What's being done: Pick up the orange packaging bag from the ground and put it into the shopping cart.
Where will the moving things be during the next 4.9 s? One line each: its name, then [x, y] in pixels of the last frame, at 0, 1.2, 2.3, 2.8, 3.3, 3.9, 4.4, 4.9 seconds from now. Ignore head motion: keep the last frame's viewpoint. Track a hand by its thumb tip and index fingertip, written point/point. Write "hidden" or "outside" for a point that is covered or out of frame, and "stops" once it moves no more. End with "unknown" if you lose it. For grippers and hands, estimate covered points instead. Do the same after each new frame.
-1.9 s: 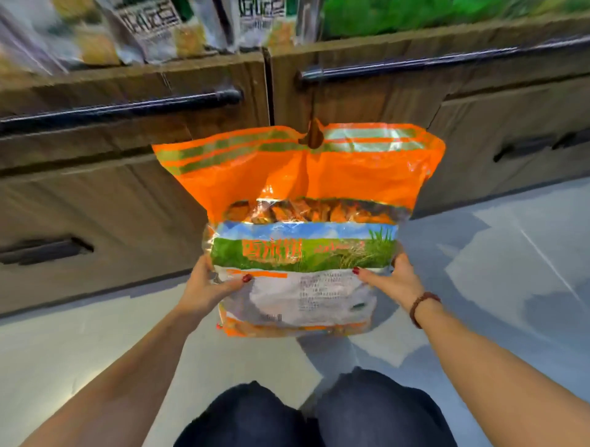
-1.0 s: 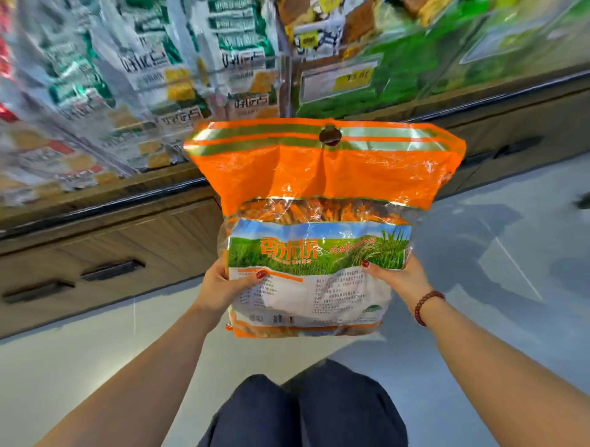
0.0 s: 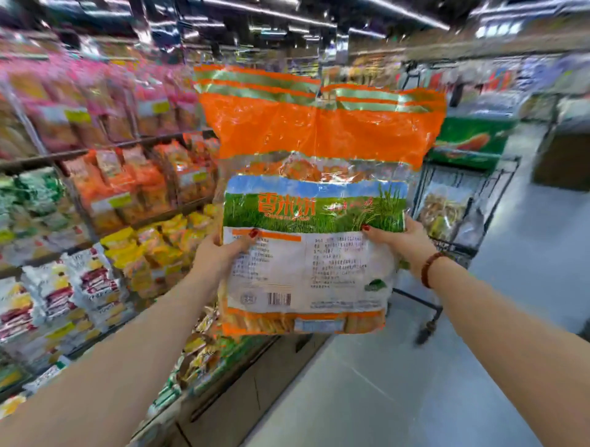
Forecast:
orange rice cracker bag: [315, 203] [440, 144] [461, 156] [458, 169] [455, 176] [454, 179] [461, 170] [477, 166]
left hand: [263, 234]/[245, 230] [410, 148]/[402, 150] [441, 145]/[426, 155] [439, 163]/[426, 173] [437, 173]/[427, 171] [451, 178]/[449, 178] [438, 171]/[435, 170] [411, 173]/[404, 174]
right hand: [364, 232]/[373, 220] [466, 143]/[487, 152] [485, 149]/[498, 163] [477, 166]/[490, 177] [469, 177]/[485, 172] [460, 176]/[466, 181] [466, 174]/[469, 174] [429, 174]/[428, 175]

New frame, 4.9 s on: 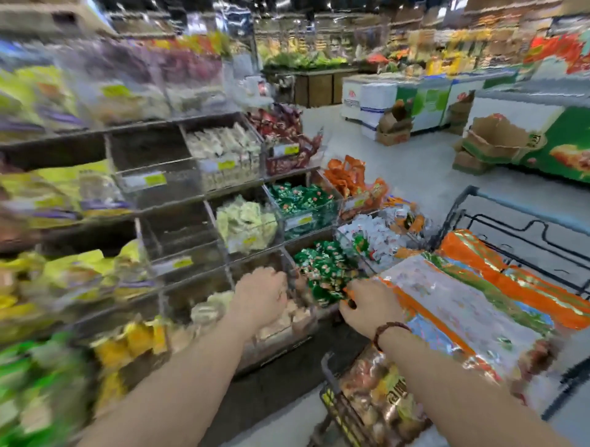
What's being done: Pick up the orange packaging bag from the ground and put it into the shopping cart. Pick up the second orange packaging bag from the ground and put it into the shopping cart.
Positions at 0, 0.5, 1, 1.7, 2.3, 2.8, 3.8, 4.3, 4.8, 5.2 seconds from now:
left hand: [284, 292]/[281, 286] outside unknown
right hand: [340, 296]/[348, 292] outside unknown

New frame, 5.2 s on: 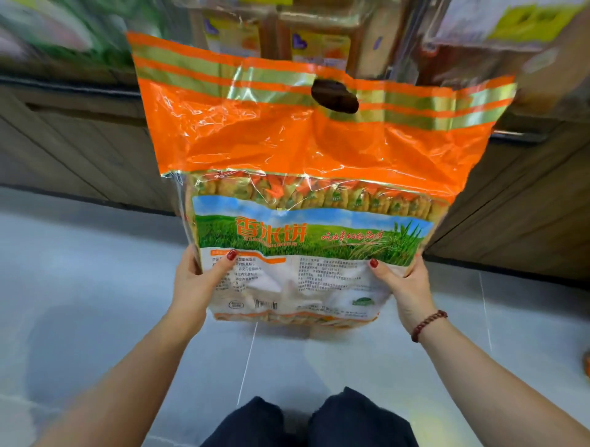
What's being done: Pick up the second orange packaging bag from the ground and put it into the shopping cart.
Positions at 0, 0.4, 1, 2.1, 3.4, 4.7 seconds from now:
left hand: [232, 258]/[224, 245] outside unknown

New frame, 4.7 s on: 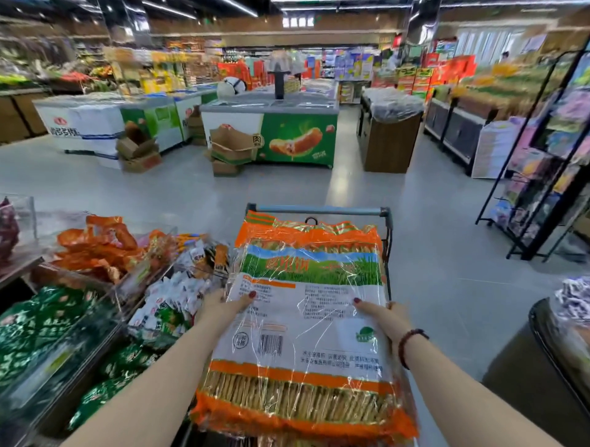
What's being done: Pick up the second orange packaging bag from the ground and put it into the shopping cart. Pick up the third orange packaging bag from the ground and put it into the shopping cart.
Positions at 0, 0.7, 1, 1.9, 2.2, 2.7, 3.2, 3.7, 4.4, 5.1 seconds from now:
orange rice cracker bag: [309, 313] [309, 316] [310, 321] [283, 331] [283, 331] hidden hidden hidden hidden hidden
left hand: [255, 293]/[231, 287] [287, 305]/[277, 278] [295, 316]/[288, 294] outside unknown
right hand: [350, 303]/[368, 312] [323, 310]/[331, 285] [324, 318]/[327, 295] outside unknown

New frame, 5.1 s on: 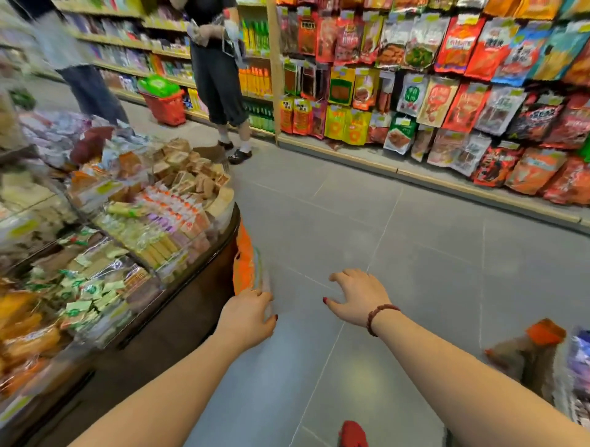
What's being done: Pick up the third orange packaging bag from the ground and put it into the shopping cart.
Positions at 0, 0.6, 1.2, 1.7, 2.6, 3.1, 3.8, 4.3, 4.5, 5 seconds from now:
orange rice cracker bag: [249, 265] [249, 265] [249, 265] [249, 265] [242, 279] [242, 283] [262, 252] [264, 153] [171, 157] hidden
left hand: [276, 314]/[272, 296] [276, 241]/[266, 235] [262, 217]/[253, 222] [275, 256]/[267, 265] [260, 299]/[252, 307] [263, 306]/[258, 315] [295, 287]/[298, 301] [362, 194]/[347, 293] [305, 259]/[291, 412] unknown
right hand: [324, 296]/[330, 275] [299, 215]/[297, 208] [273, 193]/[266, 192] [271, 217]/[266, 218] [258, 263]/[249, 260] [262, 265]/[257, 260] [265, 223]/[259, 235] [199, 127]/[195, 157] [88, 119]/[95, 153] unknown

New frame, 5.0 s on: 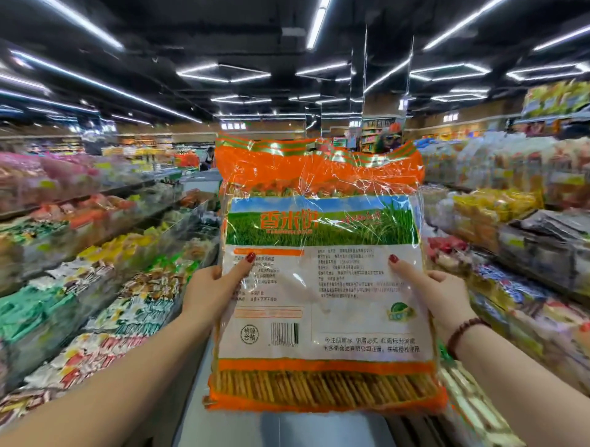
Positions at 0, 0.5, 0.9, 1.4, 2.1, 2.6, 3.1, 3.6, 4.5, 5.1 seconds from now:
orange rice cracker bag: [321, 272] [279, 225] [282, 211] [277, 195] [258, 187] [253, 180] [246, 181] [245, 186] [248, 192] [249, 189]
left hand: [250, 256]/[233, 289] [245, 220]/[241, 235] [257, 208]/[251, 222] [260, 197]/[255, 205] [242, 194]/[241, 194] [241, 181]/[237, 183] [235, 181]/[233, 184] [236, 186]/[231, 190] [238, 192]/[235, 195] [219, 193]/[216, 191]
right hand: [392, 260]/[407, 282] [311, 223]/[323, 239] [304, 210]/[311, 222] [293, 195]/[303, 203] [273, 188]/[280, 192] [265, 180]/[269, 185] [258, 181]/[262, 186] [255, 188]/[258, 191] [256, 196]/[263, 198] [228, 191]/[227, 190]

